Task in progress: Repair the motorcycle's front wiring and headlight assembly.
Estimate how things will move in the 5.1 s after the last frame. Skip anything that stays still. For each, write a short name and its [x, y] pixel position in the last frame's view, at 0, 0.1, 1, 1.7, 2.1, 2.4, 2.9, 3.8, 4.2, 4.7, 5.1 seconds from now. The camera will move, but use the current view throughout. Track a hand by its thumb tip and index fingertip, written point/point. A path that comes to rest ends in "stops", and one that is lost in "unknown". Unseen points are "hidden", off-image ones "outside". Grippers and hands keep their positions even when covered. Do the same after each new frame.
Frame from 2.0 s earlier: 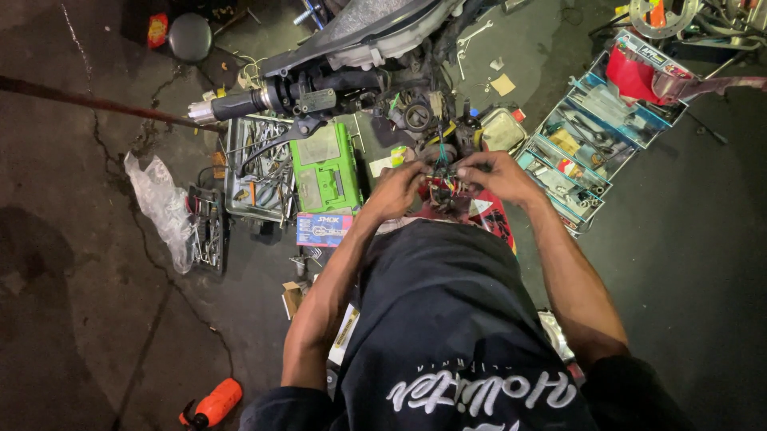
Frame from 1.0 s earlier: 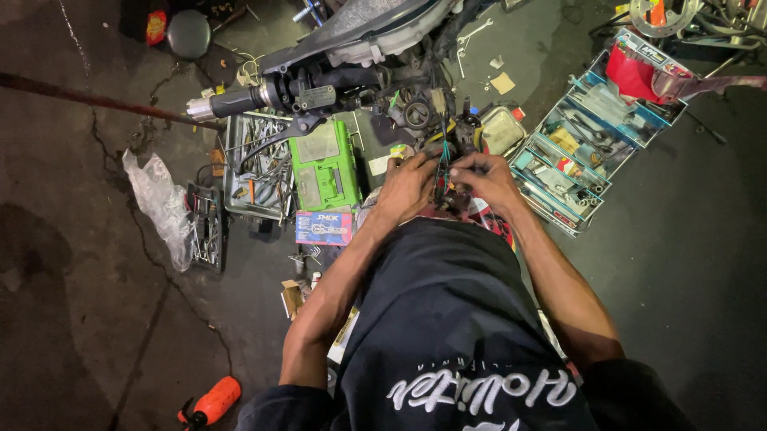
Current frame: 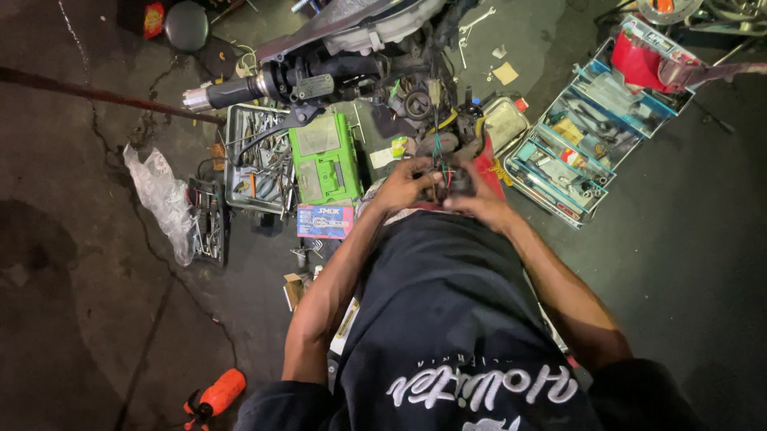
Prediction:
wiring harness with bulb sockets: [440, 176] [440, 177] [439, 166] [429, 178] [419, 174] [420, 169] [422, 179] [436, 170] [444, 164] stops
left hand: [441, 175]/[441, 171] [439, 173]/[440, 169] [434, 174]/[433, 164] [420, 171]/[427, 162] [428, 179]/[417, 162] [432, 179]/[414, 160] [436, 179]/[425, 162] [452, 175]/[439, 154] [432, 150]/[439, 144] [448, 191]/[436, 146] [431, 180]/[433, 161]
right hand: [444, 194]/[453, 160] [437, 201]/[443, 176] [472, 175]/[471, 168] [441, 189]/[438, 177] [412, 197]/[412, 194] [408, 198]/[408, 193] [403, 206]/[404, 197] [449, 174]/[451, 159] [467, 166]/[466, 156] [473, 158]/[470, 151] [483, 144]/[474, 152]

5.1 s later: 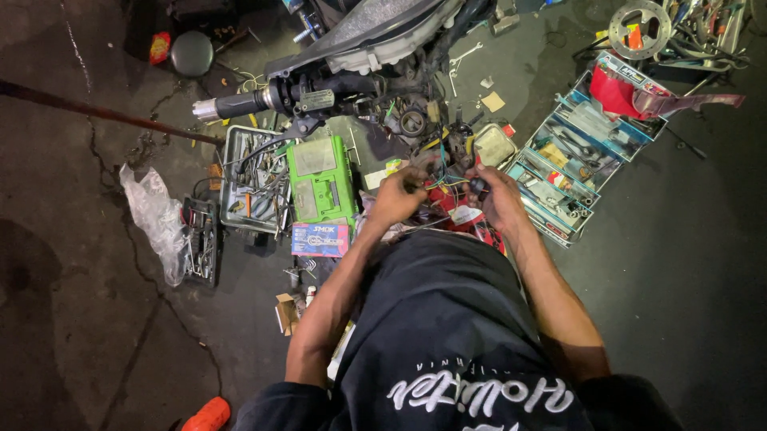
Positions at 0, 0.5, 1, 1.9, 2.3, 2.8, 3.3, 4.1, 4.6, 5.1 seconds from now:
wiring harness with bulb sockets: [445, 184] [445, 180] [439, 175] [441, 176] [434, 180] [458, 176] [471, 176] [583, 164] stops
left hand: [429, 197]/[430, 179] [412, 181]/[419, 168] [415, 173]/[415, 164] [425, 198]/[429, 178] [417, 203]/[414, 199] [407, 175]/[396, 169] [416, 163]/[406, 160] [407, 164]/[397, 154] [463, 245]/[467, 240] [485, 240]/[475, 246]
right hand: [477, 164]/[469, 172] [479, 158]/[470, 169] [482, 171]/[475, 162] [461, 169]/[473, 147] [472, 174]/[479, 153] [476, 169]/[484, 143] [474, 173]/[485, 150] [510, 231]/[517, 227] [466, 293]/[464, 293] [487, 269]/[483, 262]

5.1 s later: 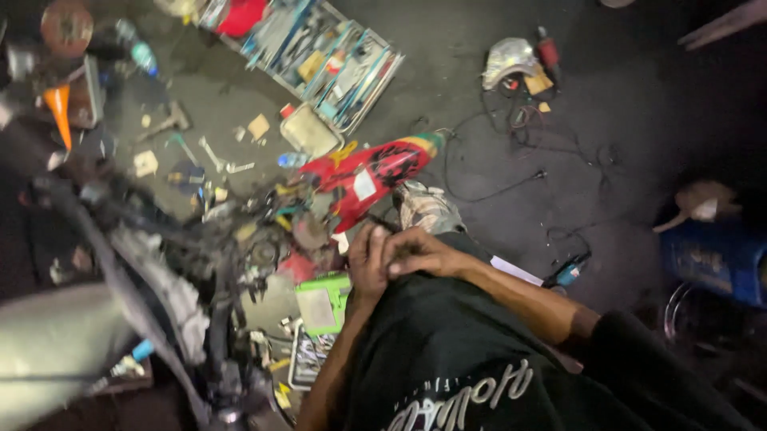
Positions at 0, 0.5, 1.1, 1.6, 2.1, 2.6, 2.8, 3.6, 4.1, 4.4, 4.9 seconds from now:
headlight assembly: [508, 62] [508, 62] [508, 62] outside [357, 30] [378, 82] [361, 82] [437, 33] [453, 45] [455, 40] [463, 56]
small headlight bulb: hidden hidden hidden hidden hidden hidden hidden [477, 74] [489, 87] [487, 85] [492, 101]
small headlight bulb: hidden hidden hidden hidden hidden hidden hidden [527, 88] [537, 100] [540, 97] hidden
left hand: [381, 230]/[382, 238] [387, 259]/[373, 246] [426, 136]/[373, 113] [396, 36]/outside [371, 90]/[393, 82] [388, 135]/[407, 122] [375, 135]/[391, 119] [438, 96]/[452, 84] [451, 107]/[467, 95] [453, 107]/[472, 94] [453, 125]/[475, 114]
right hand: [389, 271]/[384, 265] [406, 254]/[403, 251] [438, 111]/[441, 106] [410, 61]/[405, 29] [467, 71]/[474, 52] [523, 121]/[503, 121] [486, 115]/[482, 110] [482, 89]/[489, 54] [482, 102]/[492, 66] [485, 96]/[495, 76] [508, 110]/[506, 103]

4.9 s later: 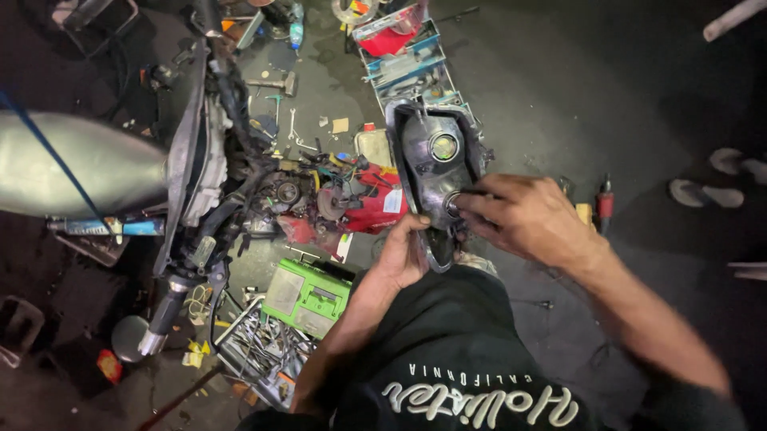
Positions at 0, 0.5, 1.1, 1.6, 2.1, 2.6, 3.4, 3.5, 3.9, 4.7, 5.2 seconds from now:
headlight assembly: [436, 174] [437, 182] [443, 184] [457, 197] [453, 193] [450, 191] [457, 189] [457, 189] [457, 191] [461, 194] [497, 208]
small headlight bulb: [455, 204] [456, 216] [458, 213] [471, 226] [468, 222] [464, 220] [471, 220] [472, 220] [473, 221] [476, 226] [488, 241]
small headlight bulb: hidden hidden [523, 172] [484, 165] [487, 151] [486, 150] [487, 156] [488, 151] [463, 167] [461, 168] [502, 185]
left hand: [434, 220]/[451, 212] [431, 226]/[453, 220] [430, 224]/[454, 218] [444, 234]/[466, 234] [441, 229]/[462, 229] [440, 227]/[460, 226] [444, 229]/[463, 228] [444, 231]/[464, 229] [444, 232]/[466, 230] [447, 235]/[467, 233] [458, 234]/[481, 247]
right hand: [467, 210]/[466, 205] [465, 223]/[469, 213] [521, 184]/[510, 158] [488, 174]/[490, 146] [498, 149]/[504, 128] [498, 144]/[490, 127] [486, 162]/[485, 140] [486, 159]/[484, 141] [462, 174]/[470, 157] [463, 184]/[476, 156] [556, 159]/[502, 160]

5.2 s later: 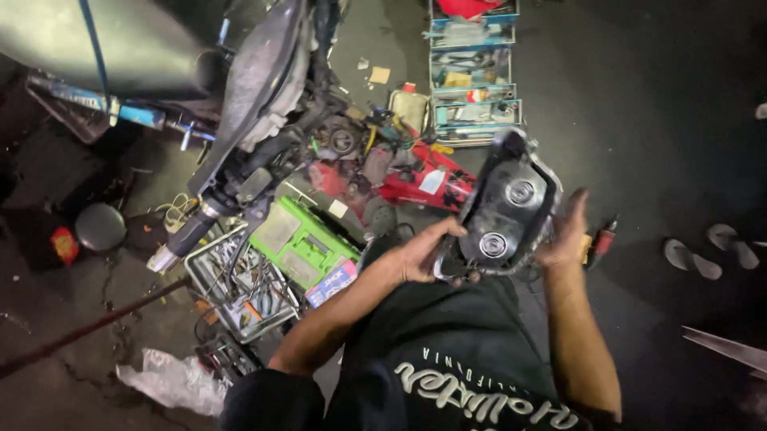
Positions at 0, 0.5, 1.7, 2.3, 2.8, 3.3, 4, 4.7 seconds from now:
wiring harness with bulb sockets: [398, 132] [398, 132] [431, 152] [423, 137] [428, 131] [424, 135] [415, 133] [400, 137]
headlight assembly: [507, 213] [483, 207] [436, 185] [443, 178] [437, 186] [436, 176] [430, 177] [423, 171]
small headlight bulb: [493, 244] [470, 240] [401, 213] [421, 203] [406, 210] hidden hidden hidden
small headlight bulb: [520, 192] [500, 199] [407, 177] [436, 172] [420, 182] hidden hidden hidden
left hand: [465, 231]/[483, 248] [451, 209]/[464, 244] [395, 181]/[400, 155] [388, 166]/[391, 148] [395, 171]/[400, 150] [399, 173]/[401, 152] [401, 172]/[408, 154] [398, 175]/[400, 153]
right hand: [584, 178]/[524, 167] [538, 201]/[494, 188] [442, 172]/[442, 180] [471, 169]/[439, 179] [451, 185]/[440, 185] [441, 179]/[442, 174] [431, 202]/[448, 168] [398, 171]/[397, 165]

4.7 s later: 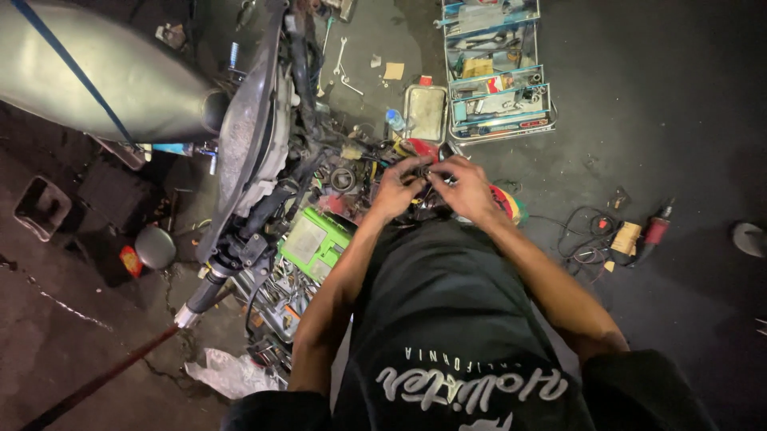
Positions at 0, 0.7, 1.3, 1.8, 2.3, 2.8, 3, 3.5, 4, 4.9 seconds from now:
left hand: [428, 180]/[431, 155] [428, 182]/[433, 154] [432, 188]/[431, 167] [423, 180]/[427, 169] [427, 182]/[429, 172] [417, 177]/[429, 168] [433, 181]/[435, 173] [418, 172]/[424, 168] stops
right hand: [429, 175]/[428, 168] [424, 176]/[426, 169] [433, 173]/[435, 169] [435, 176]/[435, 168] [428, 177]/[427, 163] [431, 178]/[434, 164] [433, 176]/[437, 163] [420, 186]/[425, 165] [426, 180]/[427, 163] [464, 171]/[481, 153]

